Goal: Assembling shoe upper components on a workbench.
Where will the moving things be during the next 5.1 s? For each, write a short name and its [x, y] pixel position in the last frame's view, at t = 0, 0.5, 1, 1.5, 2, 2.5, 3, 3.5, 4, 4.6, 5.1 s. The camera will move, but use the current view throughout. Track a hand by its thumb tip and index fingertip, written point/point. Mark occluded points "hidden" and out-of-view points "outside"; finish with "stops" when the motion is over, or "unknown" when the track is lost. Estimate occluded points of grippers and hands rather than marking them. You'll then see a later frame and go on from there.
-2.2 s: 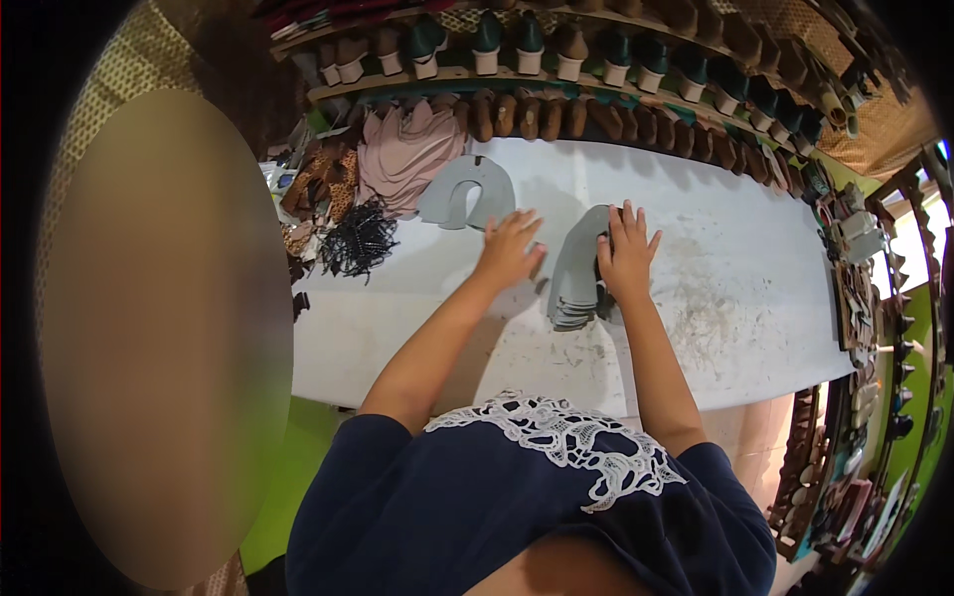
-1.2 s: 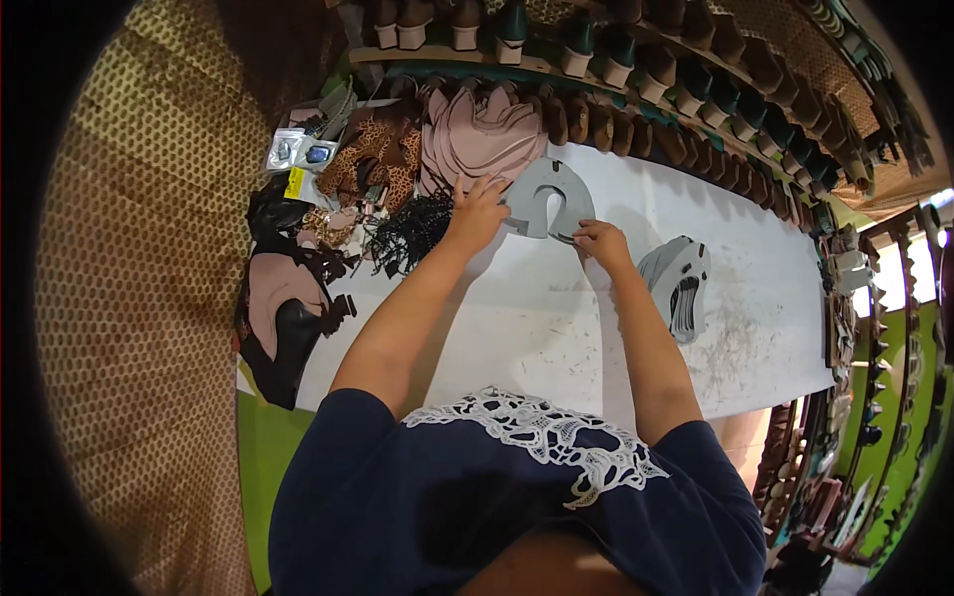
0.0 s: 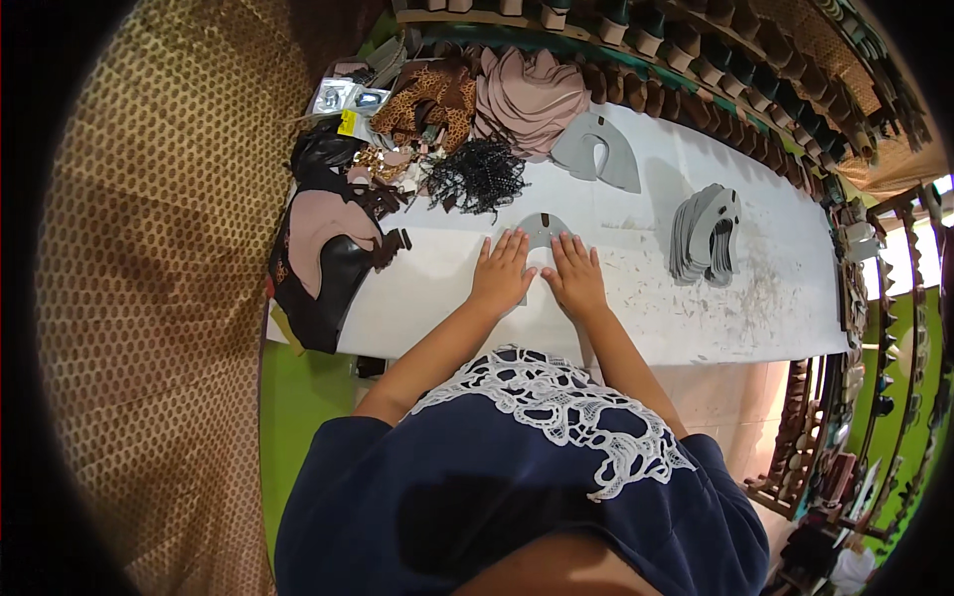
gray U-shaped shoe upper: [543, 234] [543, 233] [543, 233] [543, 233] [543, 233] [543, 233] [544, 235] [549, 237] [552, 237] [560, 243] [560, 242]
small dark brown strip: hidden hidden [412, 240] [446, 238] [494, 271] [538, 266] [559, 247] [561, 247] [557, 245] [566, 259] [567, 252]
left hand: [532, 270]/[524, 236] [490, 291]/[476, 258] [432, 292]/[422, 271] [427, 292]/[423, 274] [483, 278]/[480, 269] [530, 265]/[529, 258] [533, 243]/[527, 215] [538, 243]/[524, 235] [544, 251]/[534, 243] [555, 263]/[551, 253] [546, 245]/[543, 241]
right hand: [544, 271]/[555, 240] [542, 276]/[553, 259] [419, 250]/[422, 243] [454, 241]/[460, 239] [504, 279]/[509, 276] [544, 269]/[546, 267] [564, 250]/[567, 248] [563, 251]/[565, 246] [559, 257]/[562, 248] [564, 272]/[570, 259] [564, 270]/[570, 255]

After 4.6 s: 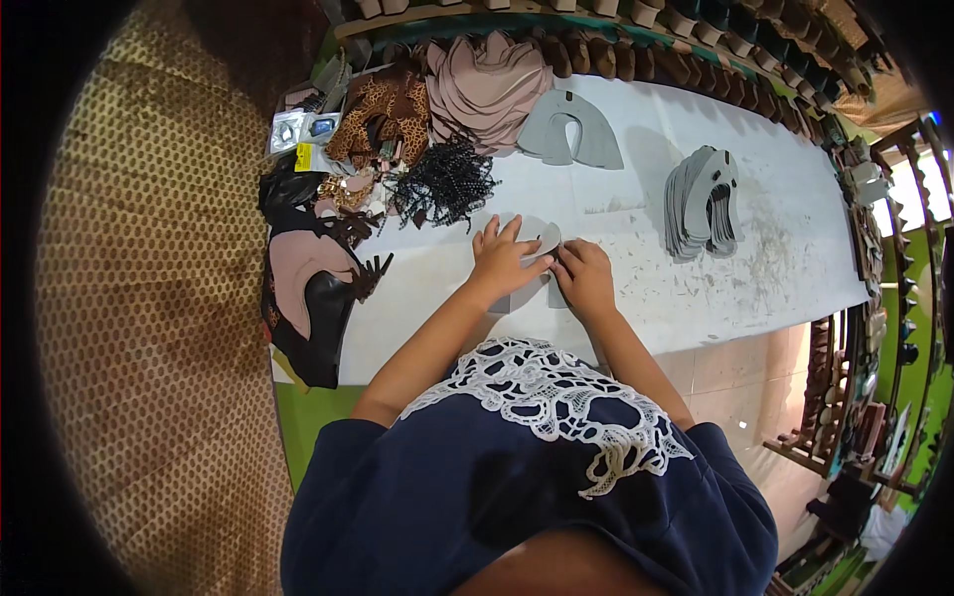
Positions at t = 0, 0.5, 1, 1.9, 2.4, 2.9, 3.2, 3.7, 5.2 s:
gray U-shaped shoe upper: [543, 238] [543, 238] [538, 233] [529, 231] [531, 229] [529, 228] stops
small dark brown strip: [553, 253] [553, 246] [545, 241] stops
left hand: [542, 260]/[537, 248] [531, 241]/[527, 236] [525, 237]/[525, 231] [513, 229]/[511, 227] [529, 235]/[510, 227] [521, 236]/[514, 214] [521, 250]/[521, 218] [516, 275]/[503, 237] [425, 300]/[413, 279]

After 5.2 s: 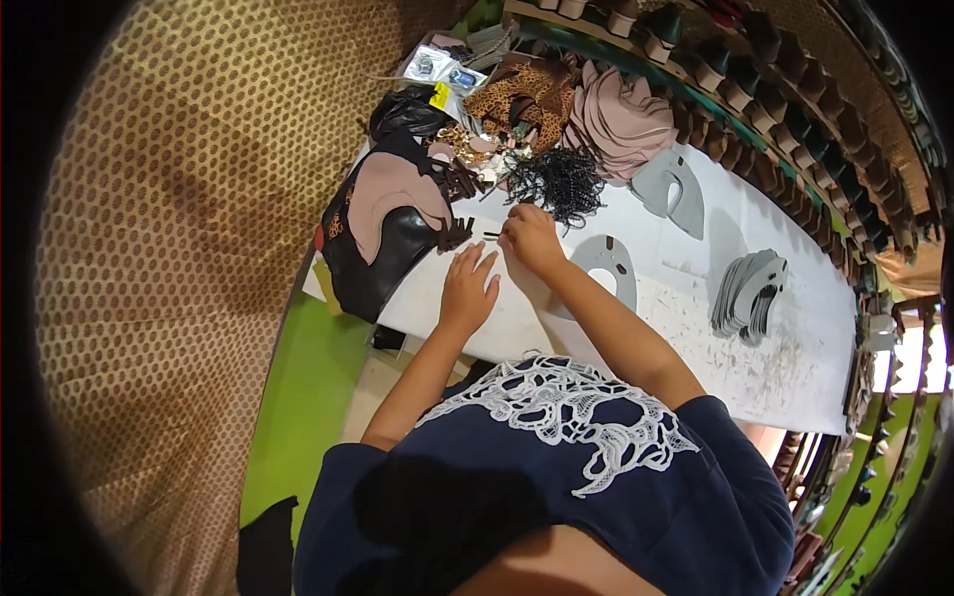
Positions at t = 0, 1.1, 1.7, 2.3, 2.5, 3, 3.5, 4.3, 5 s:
gray U-shaped shoe upper: [605, 255] [601, 256] [602, 256] [598, 249] [593, 248] [589, 250] [588, 272] [583, 258] [596, 255]
small dark brown strip: [492, 235] [576, 261] [587, 260] [592, 259] [591, 261] [586, 267] [581, 273] [585, 266] [587, 259]
left hand: [495, 277]/[493, 254] [581, 262]/[575, 263] [581, 262]/[576, 259] [584, 262]/[585, 258] [584, 265]/[588, 260] [576, 274]/[584, 262] [564, 271]/[581, 262] [565, 271]/[569, 247] [570, 270]/[579, 262]
right hand: [505, 239]/[507, 235] [606, 283]/[611, 270] [607, 272]/[623, 251] [601, 258]/[616, 250] [594, 255]/[609, 251] [591, 252]/[606, 256] [595, 252]/[595, 258] [600, 257]/[600, 255] [592, 243]/[609, 264]

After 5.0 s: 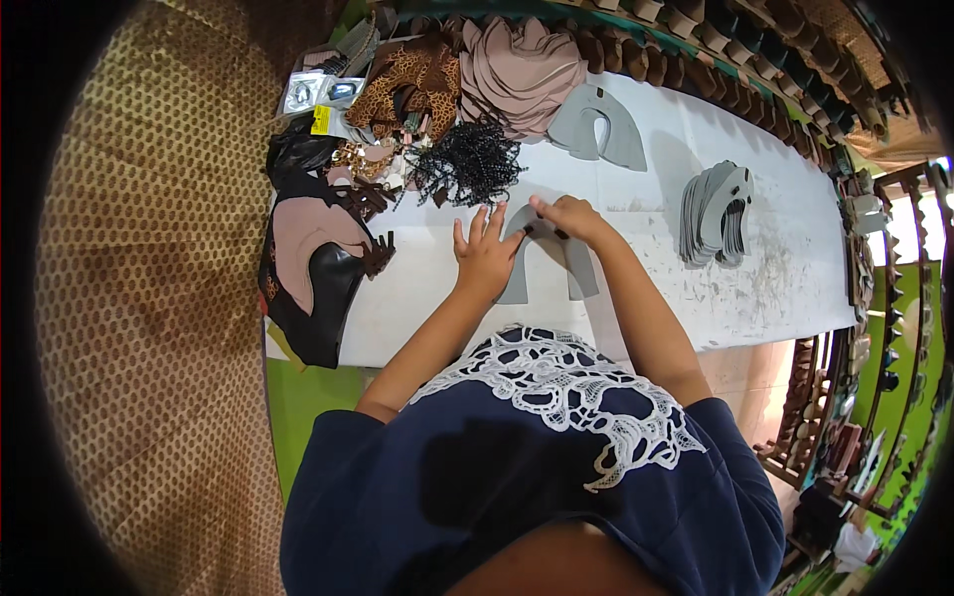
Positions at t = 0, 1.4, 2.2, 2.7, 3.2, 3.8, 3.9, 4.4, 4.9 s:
left hand: [514, 247]/[521, 235] [518, 249]/[525, 230] [520, 249]/[522, 230] [519, 250]/[526, 230] [519, 249]/[527, 223] [539, 248]/[536, 217] [538, 249]/[534, 218] [519, 250]/[503, 219] [509, 246]/[505, 241]
right hand: [529, 212]/[555, 225] [565, 246]/[562, 231] [555, 240]/[560, 218] [565, 254]/[567, 236] [560, 253]/[562, 226] [544, 243]/[549, 213] [545, 244]/[550, 213] [562, 256]/[579, 225] [570, 253]/[585, 225]

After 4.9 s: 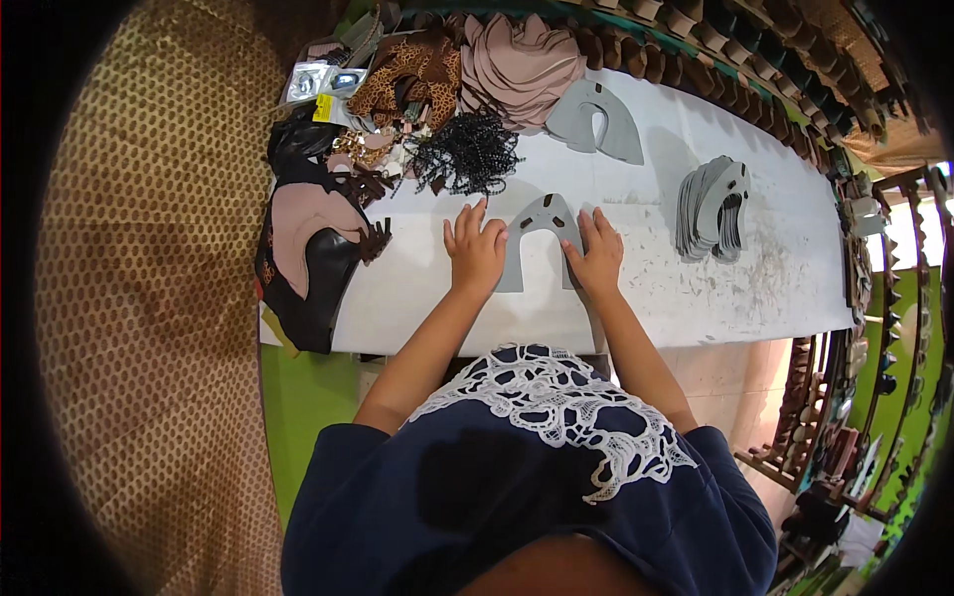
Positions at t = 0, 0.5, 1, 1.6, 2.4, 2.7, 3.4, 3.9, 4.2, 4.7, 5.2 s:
gray U-shaped shoe upper: [544, 216] [539, 216] [552, 210] [727, 225] [732, 176] [721, 176] [722, 174] [737, 181] stops
small dark brown strip: [559, 222] [554, 221] [569, 217] [732, 237] hidden hidden hidden [746, 193] stops
small dark brown strip: [526, 222] [522, 228] [532, 218] [712, 229] [724, 180] [723, 180] [721, 180] [730, 184] stops
left hand: [504, 236]/[500, 230] [502, 235]/[499, 229] [529, 228]/[511, 226] [695, 234]/[677, 231] [703, 183]/[701, 158] [694, 198]/[710, 168] [694, 206]/[699, 172] [586, 224]/[570, 190] [557, 251]/[545, 214] [558, 243]/[551, 209] [543, 137]/[546, 128]
right hand: [564, 243]/[580, 216] [559, 232]/[568, 209] [569, 222]/[574, 215] [731, 238]/[728, 238] [724, 191]/[736, 171] [700, 199]/[711, 169] [707, 195]/[713, 168] [616, 239]/[614, 210] [583, 246]/[587, 215] [586, 243]/[589, 216] [611, 163]/[615, 146]

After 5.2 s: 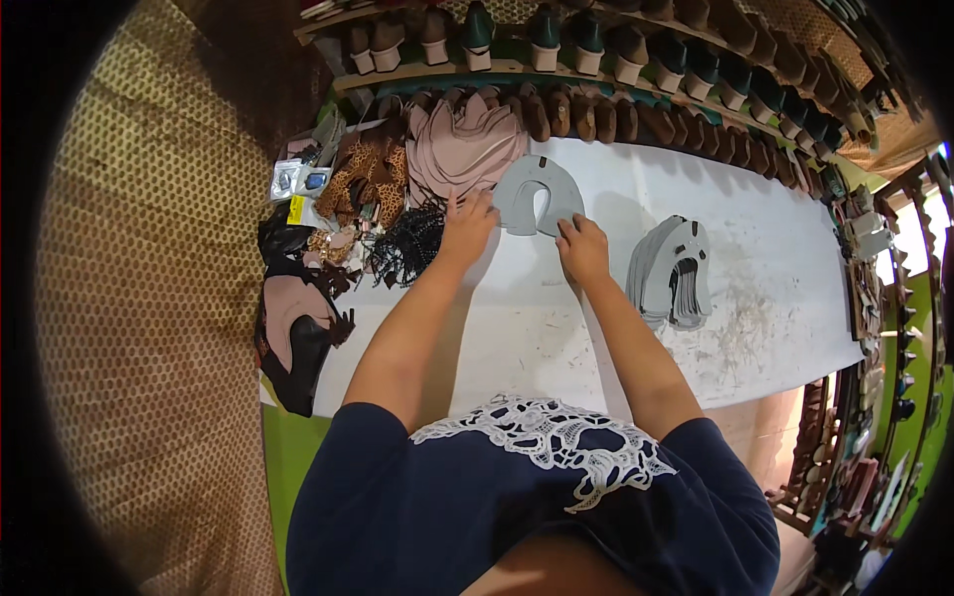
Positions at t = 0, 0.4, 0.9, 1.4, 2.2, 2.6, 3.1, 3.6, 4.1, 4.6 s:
gray U-shaped shoe upper: [540, 171] [539, 172] [539, 172] [536, 173] [536, 171] [526, 194] [507, 299] stops
left hand: [489, 223]/[492, 213] [486, 215]/[485, 215] [486, 217]/[487, 217] [485, 216]/[486, 216] [483, 206]/[480, 207] [476, 239]/[473, 236] [474, 368]/[468, 362] [501, 323]/[493, 293] unknown

